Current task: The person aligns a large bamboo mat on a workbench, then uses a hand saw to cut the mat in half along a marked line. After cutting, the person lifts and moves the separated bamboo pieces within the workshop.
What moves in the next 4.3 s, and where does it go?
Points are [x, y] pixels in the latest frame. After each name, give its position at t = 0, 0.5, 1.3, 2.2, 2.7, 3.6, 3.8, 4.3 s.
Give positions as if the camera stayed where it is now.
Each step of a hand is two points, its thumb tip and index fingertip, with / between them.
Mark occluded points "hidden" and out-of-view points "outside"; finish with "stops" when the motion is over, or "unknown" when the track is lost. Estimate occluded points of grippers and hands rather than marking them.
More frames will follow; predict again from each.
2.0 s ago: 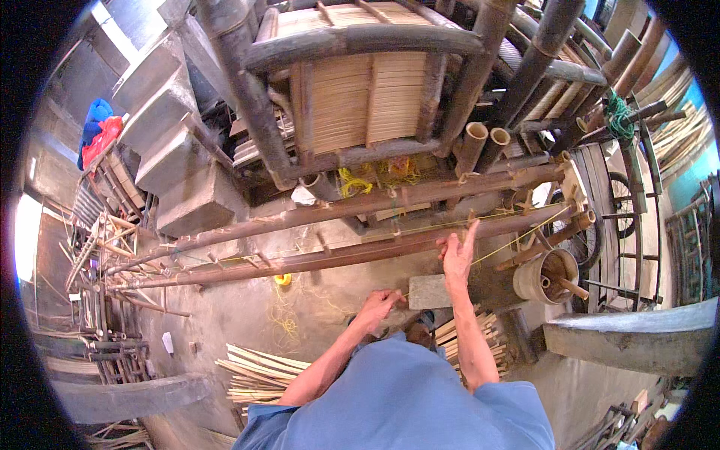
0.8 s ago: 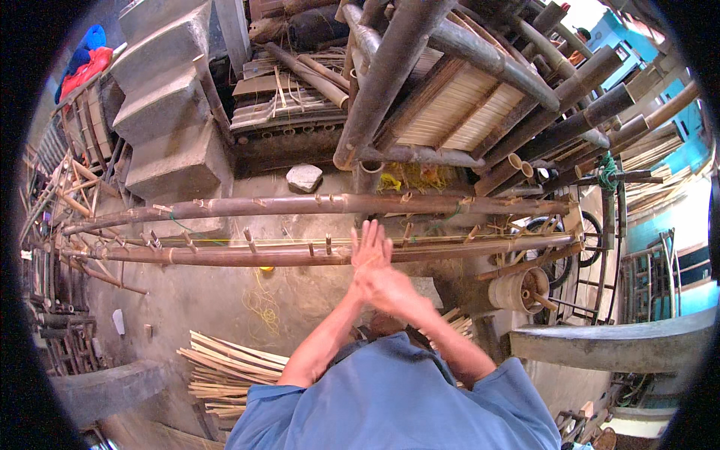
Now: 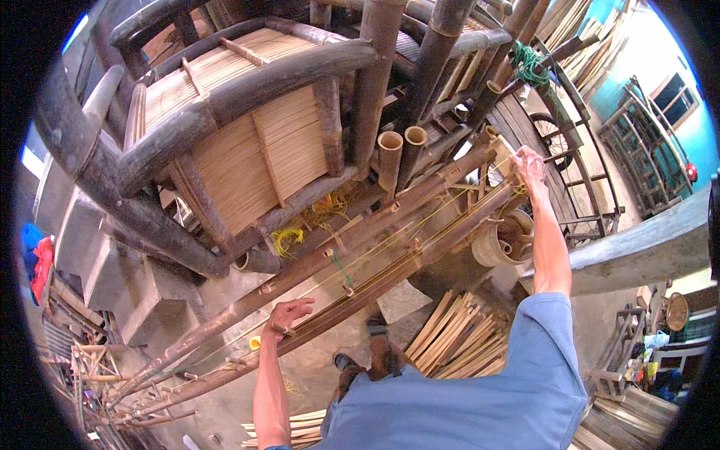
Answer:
yellow string: [403, 228] [399, 258] [255, 368] [169, 420] [145, 425] [126, 401] [126, 406] [130, 417]
left hand: [306, 307]/[311, 302] [300, 305]/[302, 302] [265, 389]/[266, 381] [191, 440]/[193, 435] [149, 424]/[151, 422] [133, 411]/[135, 412] [133, 414]/[135, 413] [125, 420]/[127, 418]
right hand: [511, 157]/[518, 155] [510, 189]/[514, 195] [282, 366]/[285, 370] [182, 449]/outside [137, 431]/[143, 434] [109, 392]/[112, 395] [110, 403]/[115, 406] [123, 418]/[125, 414]

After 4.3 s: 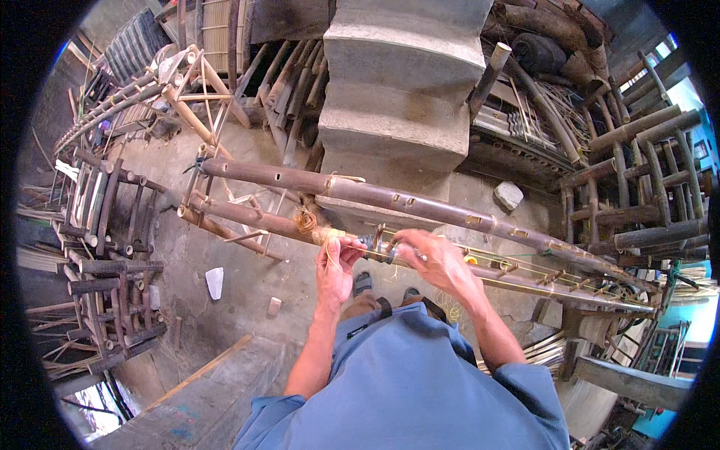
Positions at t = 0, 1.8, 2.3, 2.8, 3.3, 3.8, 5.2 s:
yellow string: [380, 252] [421, 310] stops
left hand: [333, 242]/[347, 243] [368, 362]/[371, 360] [349, 364]/[355, 362] [276, 386]/[279, 382] [206, 342]/[211, 343] [101, 241]/[100, 240] [133, 229]/[138, 224]
right hand: [400, 251]/[401, 244] [344, 312]/[341, 309] [240, 350]/[240, 346] [199, 331]/[201, 329] [142, 259]/[145, 259] [165, 244]/[172, 244] [146, 237]/[155, 235]

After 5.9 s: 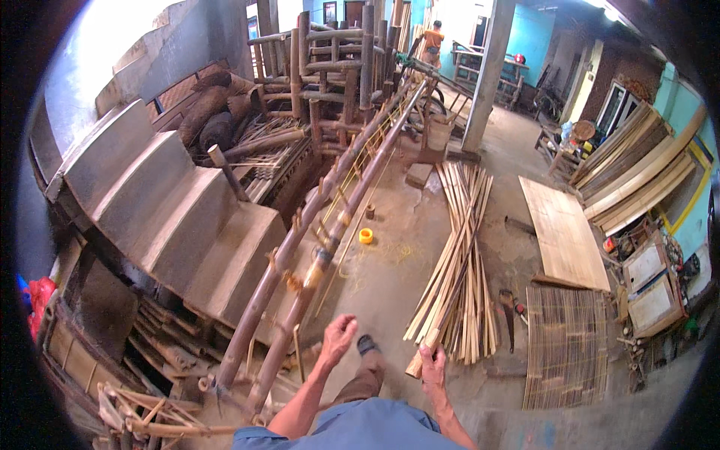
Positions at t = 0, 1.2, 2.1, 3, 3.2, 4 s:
yellow string: [351, 178] [326, 192] [333, 159] [333, 159] [333, 159] [374, 114]
long knife with wooden handle: [433, 333] [329, 241] [299, 262] [255, 305] [268, 292] hidden
left hand: [355, 323]/[354, 319] [333, 265]/[336, 267] [349, 305]/[346, 312] [359, 336]/[354, 339] [348, 326]/[343, 328] [364, 206]/[348, 207]
right hand: [422, 346]/[426, 340] [366, 239]/[353, 234] [336, 265]/[315, 257] [312, 315]/[291, 310] [321, 231]/[312, 226] [323, 176]/[323, 170]

